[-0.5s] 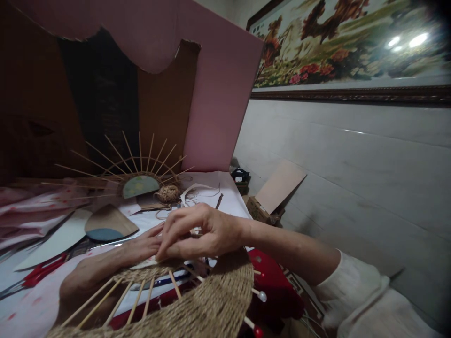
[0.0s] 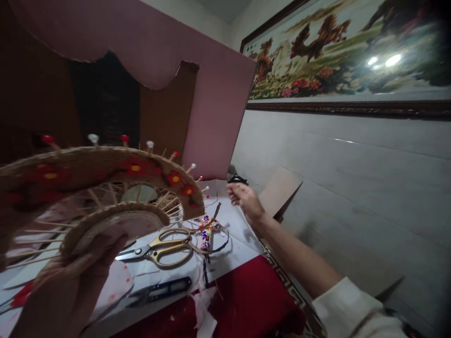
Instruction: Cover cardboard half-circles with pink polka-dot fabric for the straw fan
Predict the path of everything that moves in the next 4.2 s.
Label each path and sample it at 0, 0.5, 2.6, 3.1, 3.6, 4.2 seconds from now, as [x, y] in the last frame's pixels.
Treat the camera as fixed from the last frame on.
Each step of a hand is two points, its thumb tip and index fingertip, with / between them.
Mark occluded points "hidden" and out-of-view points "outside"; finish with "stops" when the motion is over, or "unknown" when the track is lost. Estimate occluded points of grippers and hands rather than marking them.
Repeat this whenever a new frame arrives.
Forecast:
straw fan with red flowers: [177, 221] [183, 176] [211, 192] stops
pink polka-dot fabric piece: [113, 286] [113, 286] [113, 286] [73, 312] outside outside
cardboard half-circle with blue patch: [106, 238] [106, 238] [106, 238] [106, 238] [93, 240] [114, 219]
plain cardboard half-circle: hidden hidden hidden hidden [60, 311] [80, 297]
right hand: [229, 185]/[225, 187] [230, 203]/[235, 205] [175, 255]/[180, 253] [140, 261]/[152, 255] [87, 262]/[106, 244] [126, 228]/[131, 227]

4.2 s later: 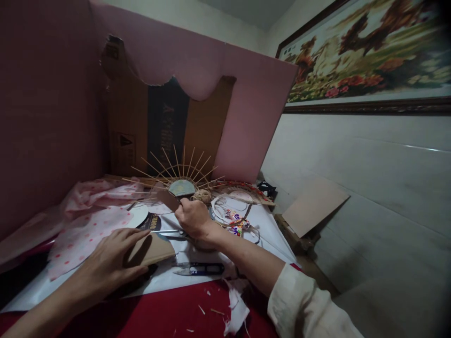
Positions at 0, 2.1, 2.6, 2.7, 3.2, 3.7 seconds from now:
pink polka-dot fabric piece: [86, 238] hidden [195, 215] [203, 217] [218, 235] [210, 238]
cardboard half-circle with blue patch: [169, 200] [218, 211] [214, 231] [223, 236] hidden hidden
plain cardboard half-circle: [150, 251] [200, 266] stops
right hand: [177, 209]/[179, 209] [227, 219]/[224, 212] [205, 241]/[206, 230] [214, 239]/[204, 229] [222, 233]/[217, 228] [219, 246]/[218, 240]

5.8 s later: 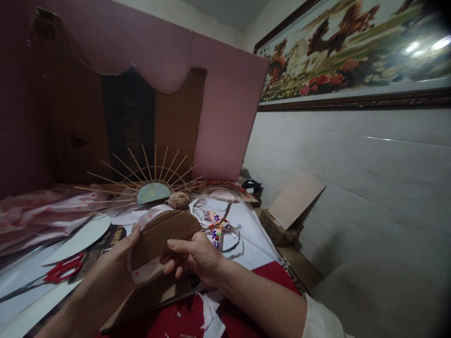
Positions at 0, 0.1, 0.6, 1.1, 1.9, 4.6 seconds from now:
pink polka-dot fabric piece: [147, 268] [148, 268] [142, 255] [160, 250] [162, 235] [190, 206]
cardboard half-circle with blue patch: [163, 237] [164, 236] [155, 229] [164, 234] [158, 233] [189, 215]
plain cardboard half-circle: [149, 297] [149, 297] [149, 297] [149, 297] [149, 297] [146, 267]
left hand: [151, 224]/[169, 227] [158, 230]/[170, 227] [154, 231]/[154, 219] [164, 238]/[159, 223] [155, 242]/[152, 217] [160, 253]/[150, 235]
right hand: [168, 242]/[163, 251] [170, 242]/[165, 253] [199, 212]/[179, 248] [203, 211]/[180, 213] [198, 213]/[193, 225] [195, 222]/[195, 226]

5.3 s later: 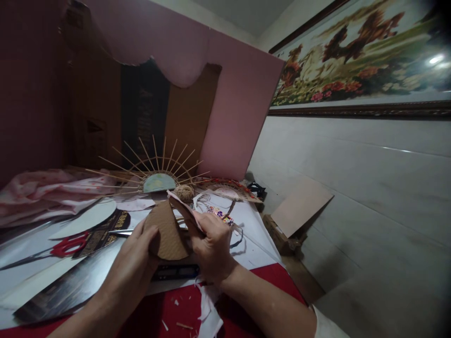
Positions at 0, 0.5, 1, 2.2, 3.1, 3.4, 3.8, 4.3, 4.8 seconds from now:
pink polka-dot fabric piece: [189, 208] [179, 210] [177, 209] [164, 207] [177, 212] [186, 234] [183, 257] [181, 248] [189, 251]
cardboard half-circle with blue patch: [183, 216] [177, 221] [176, 220] [167, 224] [172, 223] [182, 214] [175, 231] [174, 218] [175, 215]
left hand: [163, 226]/[163, 210] [159, 217]/[171, 208] [160, 219]/[171, 210] [162, 220]/[168, 214] [161, 220]/[166, 216] [149, 215]/[142, 213] unknown
right hand: [189, 221]/[184, 213] [176, 232]/[175, 222] [174, 241]/[173, 223] [178, 241]/[166, 230] [175, 240]/[175, 234] [193, 225]/[194, 224] [198, 237]/[192, 228] [192, 226]/[185, 219] [191, 211]/[183, 212]

